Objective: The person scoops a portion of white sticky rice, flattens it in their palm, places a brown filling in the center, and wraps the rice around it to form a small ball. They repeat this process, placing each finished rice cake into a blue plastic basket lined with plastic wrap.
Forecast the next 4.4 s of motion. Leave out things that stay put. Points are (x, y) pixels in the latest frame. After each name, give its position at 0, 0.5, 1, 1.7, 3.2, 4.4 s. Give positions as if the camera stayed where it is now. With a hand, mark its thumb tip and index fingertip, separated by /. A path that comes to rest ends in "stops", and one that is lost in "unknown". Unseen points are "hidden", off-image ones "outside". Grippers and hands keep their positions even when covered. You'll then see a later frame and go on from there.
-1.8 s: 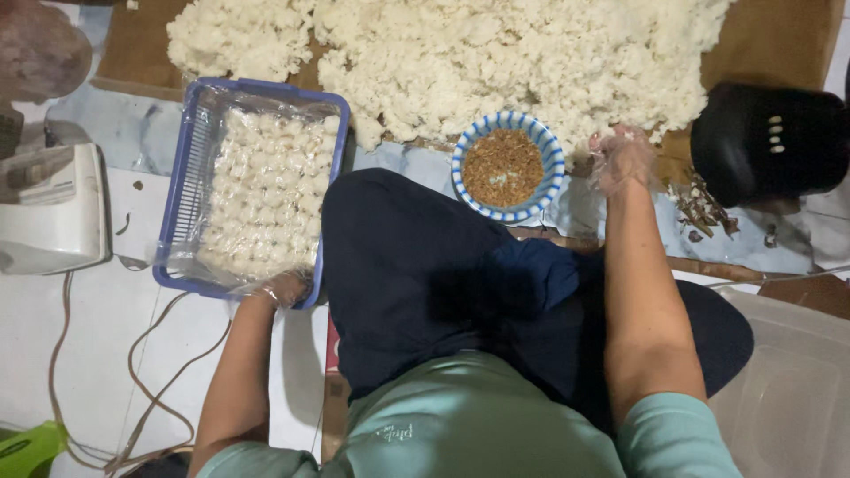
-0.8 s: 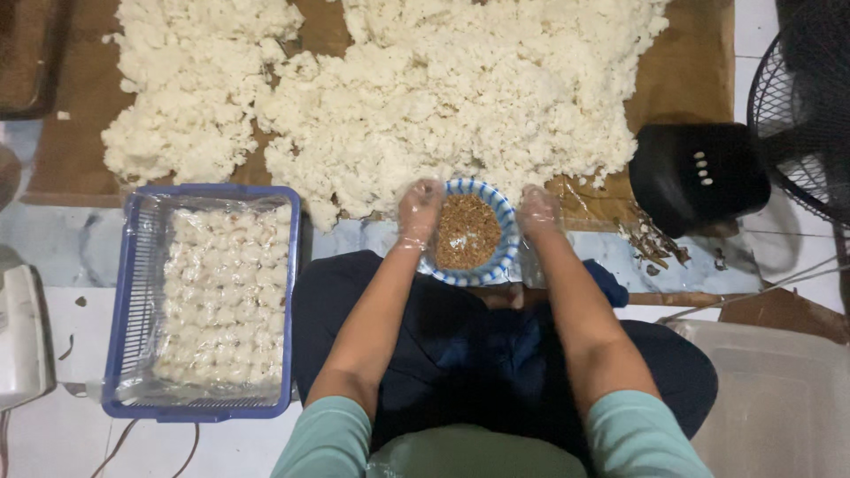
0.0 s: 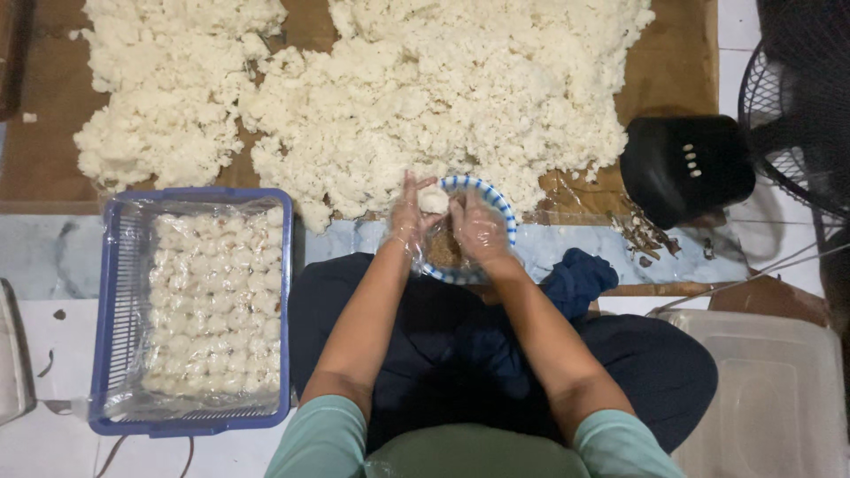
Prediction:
white sticky rice ball: (433, 200) (440, 208) (445, 207) (443, 204) (438, 220) (448, 213)
left hand: (421, 176)/(437, 179) (435, 194)/(443, 187) (440, 195)/(444, 184) (434, 190)/(442, 184) (419, 186)/(447, 203) (438, 187)/(455, 197)
right hand: (445, 214)/(447, 207) (454, 207)/(457, 211) (455, 198)/(453, 191) (456, 205)/(452, 196) (436, 223)/(439, 216) (529, 215)/(535, 201)

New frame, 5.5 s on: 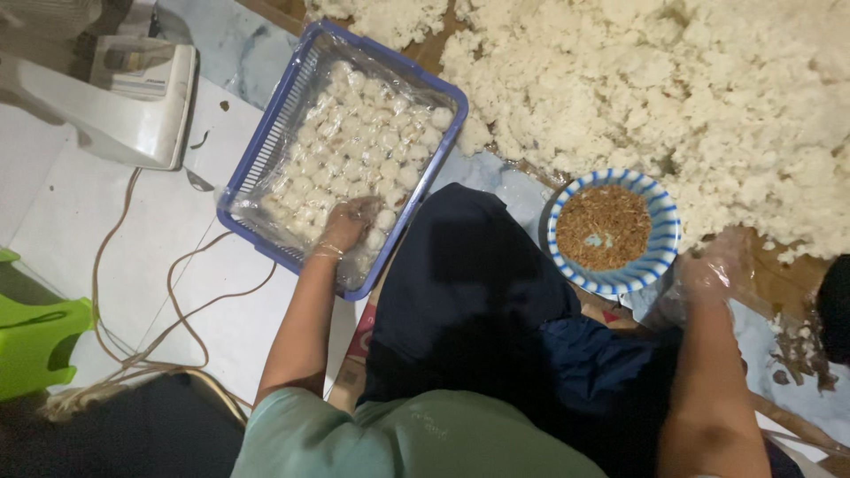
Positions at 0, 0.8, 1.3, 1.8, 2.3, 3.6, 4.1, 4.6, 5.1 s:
white sticky rice ball: (361, 212) (370, 189) (588, 170) (590, 209) (585, 223) (596, 203) (593, 212) (594, 197) (601, 204)
left hand: (373, 216)/(376, 203) (375, 169)/(381, 170) (592, 129)/(608, 160) (597, 181)/(603, 187) (600, 190)/(613, 196) (591, 167)/(605, 189) (607, 181)/(614, 190) (582, 169)/(602, 191) (604, 175)/(611, 189)
right hand: (686, 240)/(732, 220) (697, 250)/(721, 246) (651, 215)/(666, 193) (593, 219)/(604, 195) (605, 214)/(608, 197) (617, 213)/(623, 185) (601, 218)/(608, 203) (611, 213)/(609, 206) (614, 211)/(616, 196)

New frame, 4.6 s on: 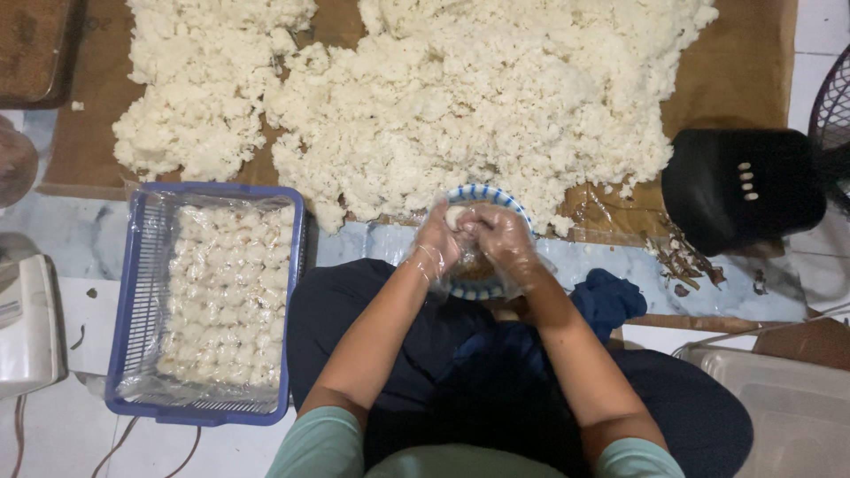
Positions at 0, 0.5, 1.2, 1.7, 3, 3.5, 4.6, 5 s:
white sticky rice ball: (457, 218) (457, 223) (475, 232) hidden hidden hidden hidden hidden
white sticky rice ball: hidden hidden hidden hidden hidden hidden (583, 210) (451, 224)
left hand: (441, 198)/(468, 208) (450, 197)/(466, 205) (484, 205)/(489, 195) (245, 250)/(231, 249) (402, 197)/(394, 177) (429, 186)/(427, 175) (462, 195)/(466, 186) (448, 182)/(483, 190)
right hand: (467, 226)/(463, 222) (463, 226)/(457, 214) (534, 218)/(534, 209) (549, 218)/(564, 208) (538, 230)/(545, 212) (570, 240)/(596, 228) (564, 218)/(569, 206) (449, 226)/(445, 200)

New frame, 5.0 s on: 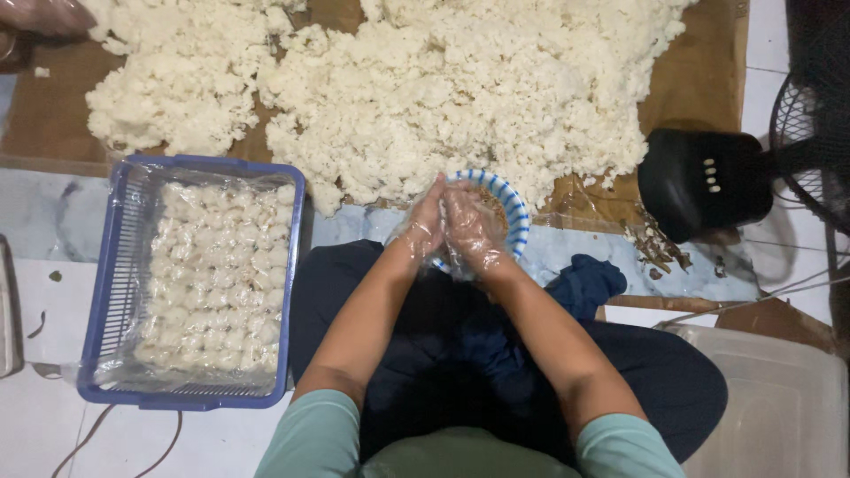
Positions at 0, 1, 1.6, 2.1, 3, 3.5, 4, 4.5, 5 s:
white sticky rice ball: (444, 212) (450, 197) (453, 199) (449, 210) (455, 216) (452, 210) (450, 212) (450, 221) (471, 210)
left hand: (440, 172)/(472, 181) (442, 190)/(454, 178) (443, 173)/(450, 183) (444, 174)/(443, 183) (461, 195)/(470, 196) (437, 179)/(455, 199) (444, 190)/(453, 201) (450, 196)/(461, 201) (478, 196)/(481, 175)
right hand: (443, 213)/(441, 188) (465, 195)/(464, 189) (463, 213)/(463, 195) (441, 213)/(443, 193) (455, 225)/(450, 207) (467, 207)/(461, 192) (472, 208)/(462, 197) (452, 218)/(449, 209) (544, 169)/(547, 162)

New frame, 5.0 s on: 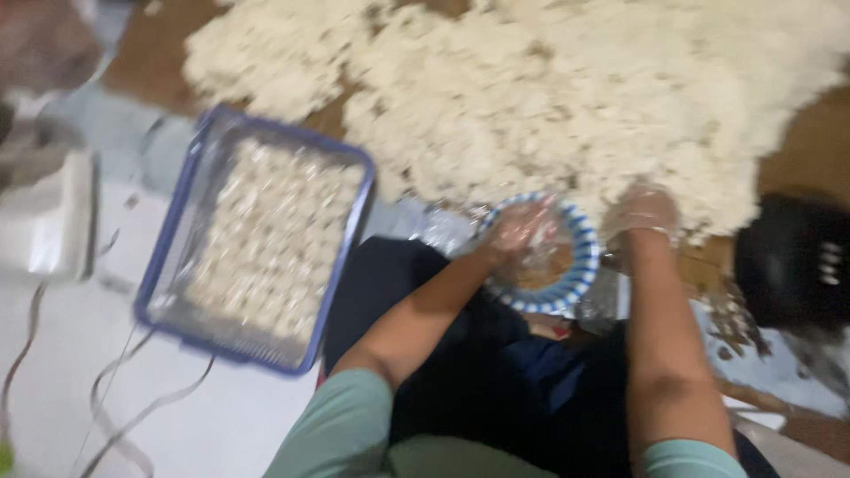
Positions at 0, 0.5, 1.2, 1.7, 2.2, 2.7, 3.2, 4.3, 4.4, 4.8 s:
white sticky rice ball: hidden hidden hidden hidden (627, 242) (515, 221) (516, 214) (509, 226) (509, 225) (532, 214)
left hand: (550, 216)/(560, 194) (280, 248)/(273, 250) (318, 296)/(312, 289) (417, 207)/(402, 176) (517, 197)/(524, 194) (512, 185)/(528, 201) (524, 203)/(510, 191) (506, 184)/(532, 205) (505, 184)/(530, 210) (511, 185)/(528, 211)
right hand: (629, 201)/(633, 194) (614, 240)/(627, 224) (607, 241)/(610, 232) (605, 241)/(619, 231) (608, 245)/(611, 238) (518, 222)/(523, 203) (515, 243)/(517, 237) (509, 229)/(517, 205) (506, 232)/(512, 206) (539, 197)/(527, 192)

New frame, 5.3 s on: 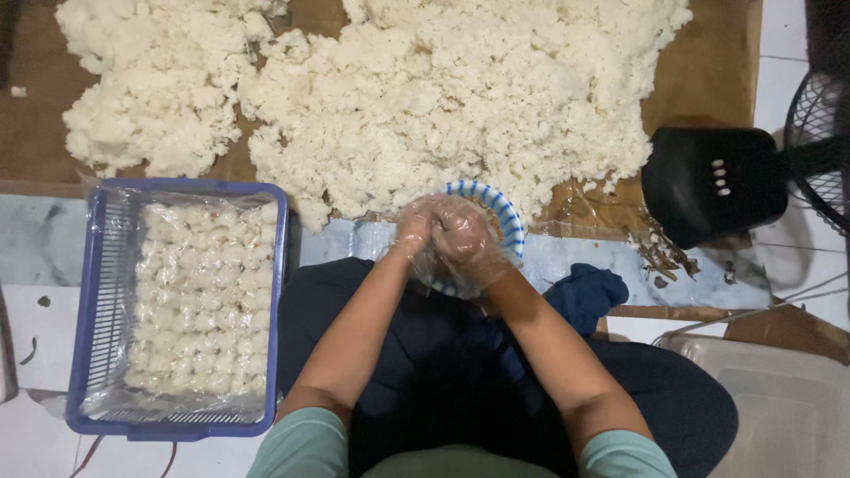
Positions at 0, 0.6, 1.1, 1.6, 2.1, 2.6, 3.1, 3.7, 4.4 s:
white sticky rice ball: hidden hidden hidden hidden hidden (551, 205) (495, 208) (454, 201) (453, 213)
left hand: (437, 194)/(446, 193) (433, 179)/(440, 205) (249, 344)/(239, 344) (273, 373)/(265, 362) (322, 231)/(304, 204) (442, 189)/(440, 184) (457, 182)/(475, 185) (450, 186)/(453, 174) (453, 198)/(462, 191)
right hand: (438, 220)/(432, 212) (530, 184)/(537, 189) (543, 218)/(555, 205) (531, 219)/(541, 202) (549, 205)/(562, 181) (542, 207)/(539, 197) (504, 213)/(495, 200) (458, 226)/(464, 219) (460, 203)/(460, 200)

